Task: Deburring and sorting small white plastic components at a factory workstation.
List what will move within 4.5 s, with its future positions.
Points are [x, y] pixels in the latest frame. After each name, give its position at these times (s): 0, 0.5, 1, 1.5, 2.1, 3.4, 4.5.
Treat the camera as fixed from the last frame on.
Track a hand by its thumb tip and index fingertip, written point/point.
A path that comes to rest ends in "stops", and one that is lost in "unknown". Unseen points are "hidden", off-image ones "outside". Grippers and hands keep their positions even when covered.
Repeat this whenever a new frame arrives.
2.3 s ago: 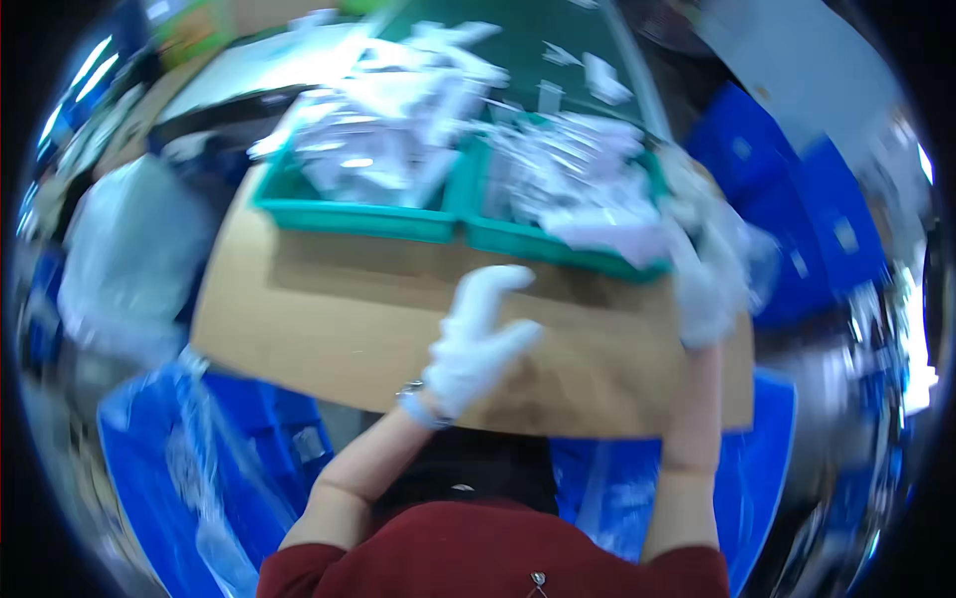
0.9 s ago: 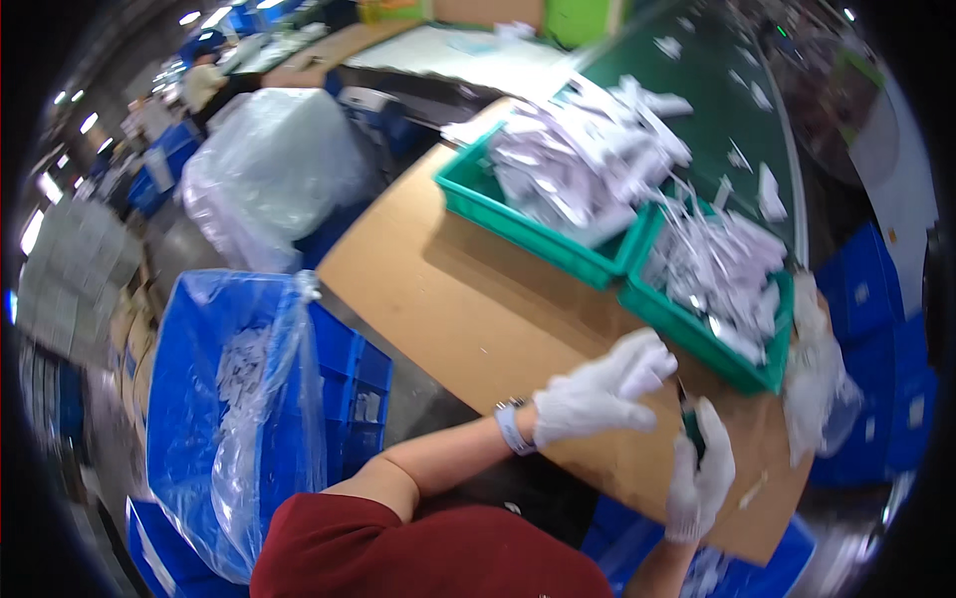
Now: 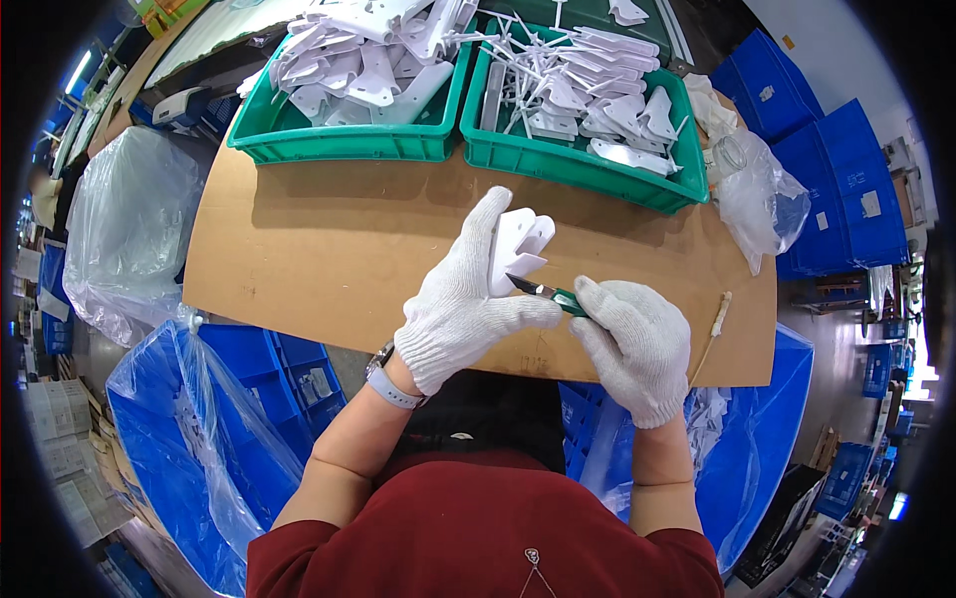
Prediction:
green-handled deburring knife: [559, 298] [552, 292] [551, 289] [615, 276] [690, 315] [783, 460] [643, 57]
cloth-tipped wooden stick: [714, 332] [714, 332] [714, 332] [714, 332] [675, 305] [654, 262] [654, 262]
white plastic bracket: [517, 248] [506, 242] [500, 243] [441, 248] [488, 260] hidden hidden
left hand: [544, 315]/[502, 195] [530, 308]/[495, 197] [536, 307]/[493, 198] [451, 284]/[460, 213] [465, 262]/[474, 234] [680, 417]/[687, 400] [513, 233]/[522, 200]
right hand: [578, 327]/[580, 285] [570, 320]/[573, 283] [565, 319]/[570, 280] [607, 311]/[624, 273] [673, 319]/[684, 313] [770, 462]/[792, 454] [635, 67]/[646, 50]

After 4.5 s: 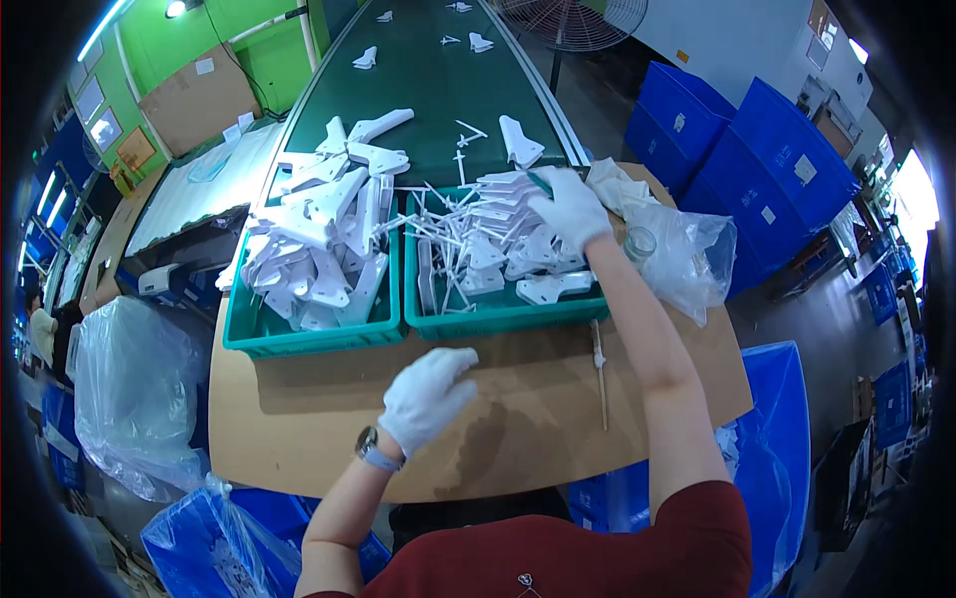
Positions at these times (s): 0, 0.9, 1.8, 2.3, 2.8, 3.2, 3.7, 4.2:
green-handled deburring knife: [538, 182] hidden [586, 409] [612, 390] [607, 388] stops
white plastic bracket: hidden [535, 218] [566, 442] [556, 437] stops
left hand: [467, 387]/[466, 359] [449, 401]/[449, 396] [535, 433]/[553, 404] [533, 434]/[544, 412] [534, 440]/[537, 421] stops
right hand: [533, 197]/[539, 173] [548, 216]/[563, 214] [557, 459]/[560, 396] [596, 423]/[598, 382] [595, 421]/[593, 386] stops

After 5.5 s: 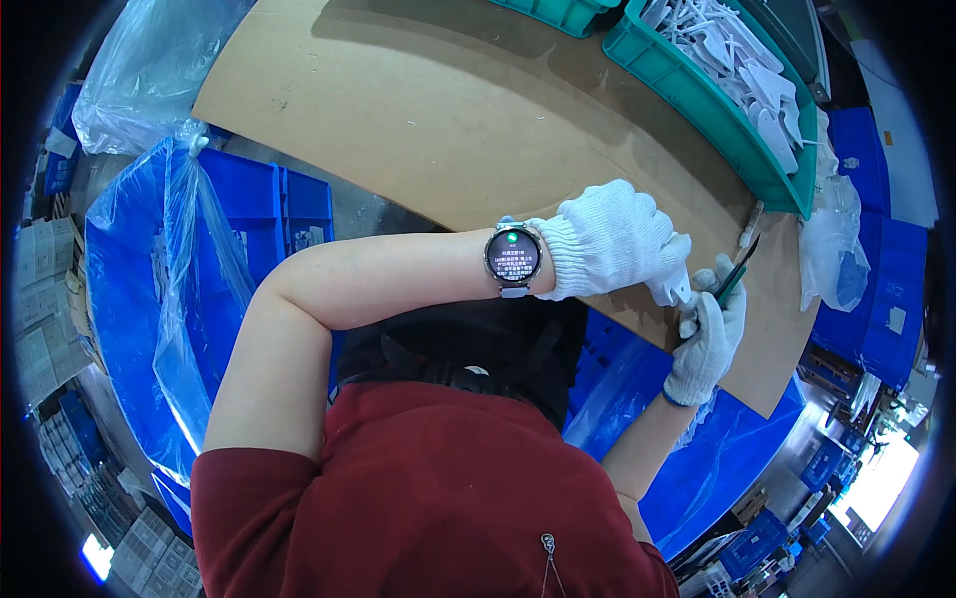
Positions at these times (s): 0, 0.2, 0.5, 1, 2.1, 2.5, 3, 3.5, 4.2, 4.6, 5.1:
green-handled deburring knife: [735, 274] [736, 274] [731, 285] [701, 247] [688, 228] [707, 244] [753, 263] [655, 269] [808, 421] [806, 237] [799, 107]
cloth-tipped wooden stick: [745, 239] [745, 239] [745, 239] [745, 239] [745, 239] [745, 239] [745, 239] [665, 205] [754, 310] stops
white plastic bracket: [671, 283] [671, 282] [677, 242] [671, 190] [661, 172] [647, 145] [658, 157] [639, 144] [733, 361] hidden hidden
left hand: [649, 262]/[662, 243] [649, 261]/[667, 244] [640, 240]/[679, 214] [681, 265]/[674, 150] [663, 229]/[663, 121] [668, 201]/[642, 102] [641, 179]/[645, 118] [645, 172]/[640, 113] [730, 375]/[726, 370] [713, 285]/[714, 264] [676, 175]/[680, 157]
right hand: [705, 294]/[718, 260] [708, 293]/[718, 261] [721, 298]/[723, 262] [693, 280]/[724, 230] [685, 267]/[712, 221] [694, 267]/[725, 230] [735, 268]/[765, 248] [636, 262]/[670, 224] [805, 399]/[824, 395] [794, 241]/[809, 222] [778, 118]/[786, 91]

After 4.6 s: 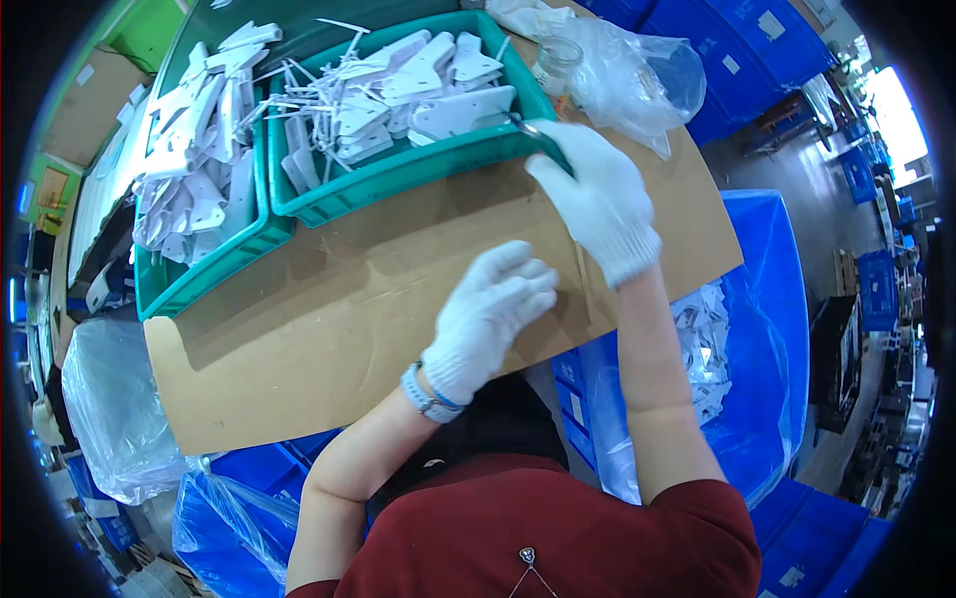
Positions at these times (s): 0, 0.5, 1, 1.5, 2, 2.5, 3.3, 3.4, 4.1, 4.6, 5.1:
green-handled deburring knife: [545, 144] [428, 64] [430, 249] [413, 295] [414, 292] [577, 218] [553, 246] [621, 227] [447, 84] [436, 163] [424, 296]
cloth-tipped wooden stick: [580, 269] [580, 269] [580, 269] [580, 269] [580, 269] [570, 208] [529, 225] [628, 219] stops
white plastic bracket: hidden [410, 82] [376, 260] [374, 271] [375, 273] [316, 315] [389, 290] [445, 280] hidden hidden hidden
white plastic bracket: hidden hidden hidden hidden hidden hidden hidden hidden [423, 65] [375, 212] [365, 279]
left hand: [521, 278]/[521, 250] [394, 267]/[399, 237] [420, 296]/[349, 219] [427, 307]/[352, 229] [429, 301]/[350, 241] [314, 340]/[296, 290] [407, 299]/[386, 267] [467, 300]/[456, 263] [442, 280]/[446, 254] [384, 312]/[320, 247] [408, 328]/[355, 232]
right hand: [537, 164]/[534, 128] [424, 100]/[411, 67] [426, 288]/[422, 208] [449, 314]/[408, 279] [456, 307]/[410, 278] [577, 239]/[584, 206] [549, 260]/[544, 226] [613, 234]/[616, 200] [436, 100]/[450, 73] [404, 207]/[394, 188] [445, 311]/[409, 260]

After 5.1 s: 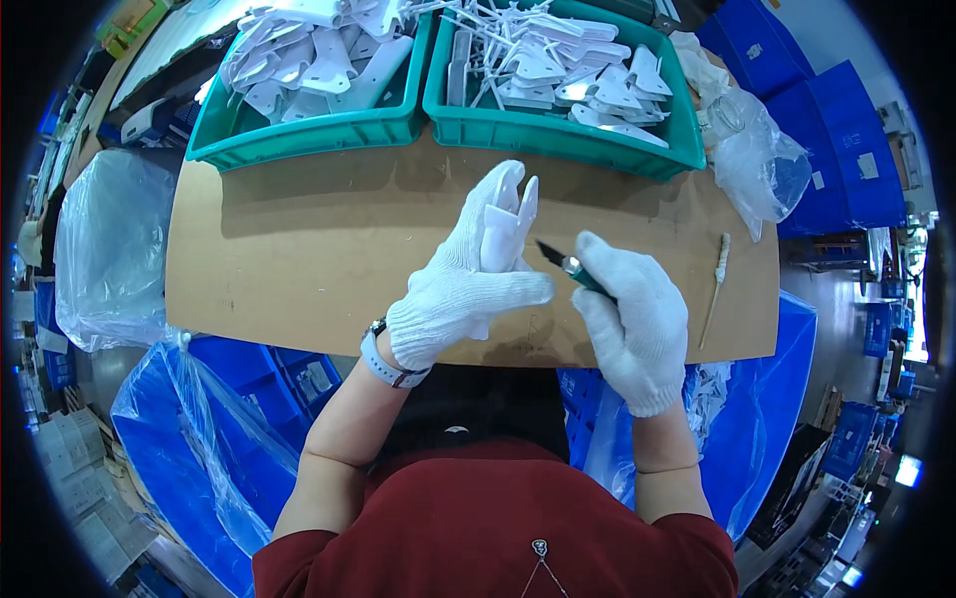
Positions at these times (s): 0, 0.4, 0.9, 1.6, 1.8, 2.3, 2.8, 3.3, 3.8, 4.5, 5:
green-handled deburring knife: [578, 271] [545, 270] [540, 263] [672, 296] [582, 321] [633, 283] [726, 317] [462, 61] [558, 178] [532, 271] [554, 267]
cloth-tipped wooden stick: [719, 284] [719, 284] [719, 284] [661, 253] [569, 266] [630, 245] [729, 290] stops
white plastic bracket: [506, 224] [509, 225] [497, 225] [483, 244] [467, 242] [496, 242] hidden hidden hidden hidden hidden
white plastic bracket: [459, 70] [459, 70] [459, 70] [459, 70] [459, 70] [459, 70] [459, 70] [461, 77] [527, 254] [489, 226] [482, 229]
left hand: [538, 292]/[506, 174] [543, 290]/[503, 175] [537, 276]/[491, 177] [495, 262]/[485, 209] [492, 261]/[469, 210] [512, 259]/[510, 222] [661, 334]/[665, 313] [440, 243]/[456, 221] [500, 263]/[509, 163] [534, 286]/[474, 174] [535, 271]/[473, 177]
right hand: [583, 292]/[590, 232] [563, 299]/[555, 249] [563, 294]/[554, 249] [653, 299]/[665, 265] [557, 338]/[555, 302] [627, 289]/[636, 261] [711, 299]/[731, 271] [464, 66]/[470, 57] [543, 207]/[520, 196] [550, 297]/[539, 247] [554, 290]/[559, 241]

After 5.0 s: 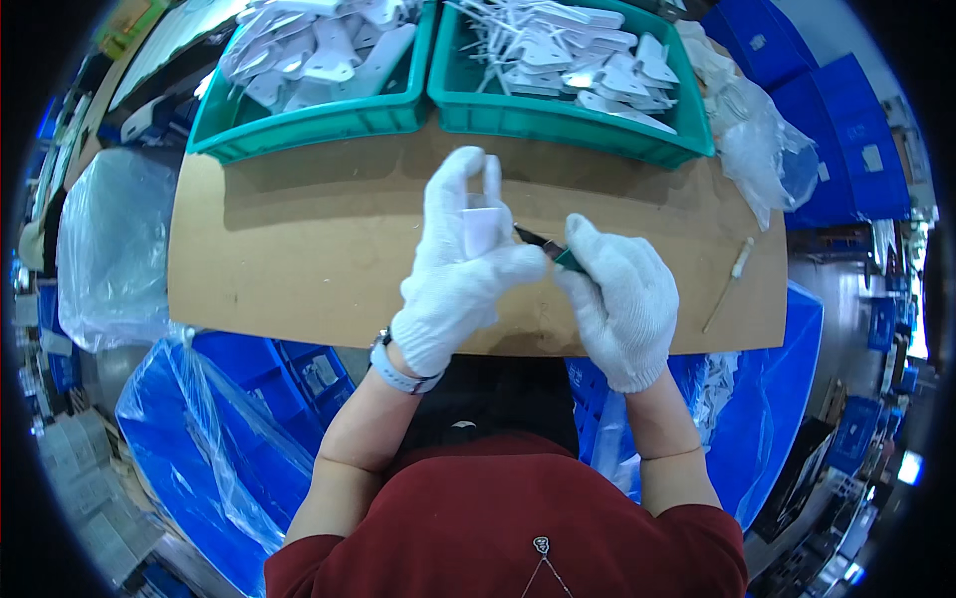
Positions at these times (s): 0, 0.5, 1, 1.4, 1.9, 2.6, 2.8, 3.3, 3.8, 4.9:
green-handled deburring knife: [557, 253] [702, 271] [571, 321] [778, 322] [664, 125] [685, 81] [633, 213] [552, 257] [539, 246] [586, 309]
cloth-tipped wooden stick: [733, 280] [700, 251] [561, 263] [692, 264] [692, 264] [692, 264] [692, 264] [692, 264] [692, 264] [573, 257]
white plastic bracket: [481, 217] [501, 226] [473, 231] [633, 270] hidden hidden hidden hidden hidden hidden
white plastic bracket: hidden hidden hidden hidden hidden [596, 89] [552, 262] [514, 220] [493, 212] [495, 227]
left hand: [537, 258]/[470, 165] [500, 248]/[497, 197] [484, 243]/[458, 198] [644, 294]/[651, 269] [608, 280]/[614, 254] [502, 247]/[463, 159] [564, 333]/[554, 185] [563, 282]/[512, 176] [544, 260]/[482, 171] [501, 250]/[482, 196]
right hand: [558, 276]/[561, 226] [694, 284]/[704, 263] [566, 320]/[562, 298] [766, 303]/[785, 287] [663, 140]/[670, 122] [655, 93]/[640, 80] [591, 239]/[567, 206] [575, 280]/[564, 233] [561, 273]/[555, 226] [582, 305]/[586, 271]

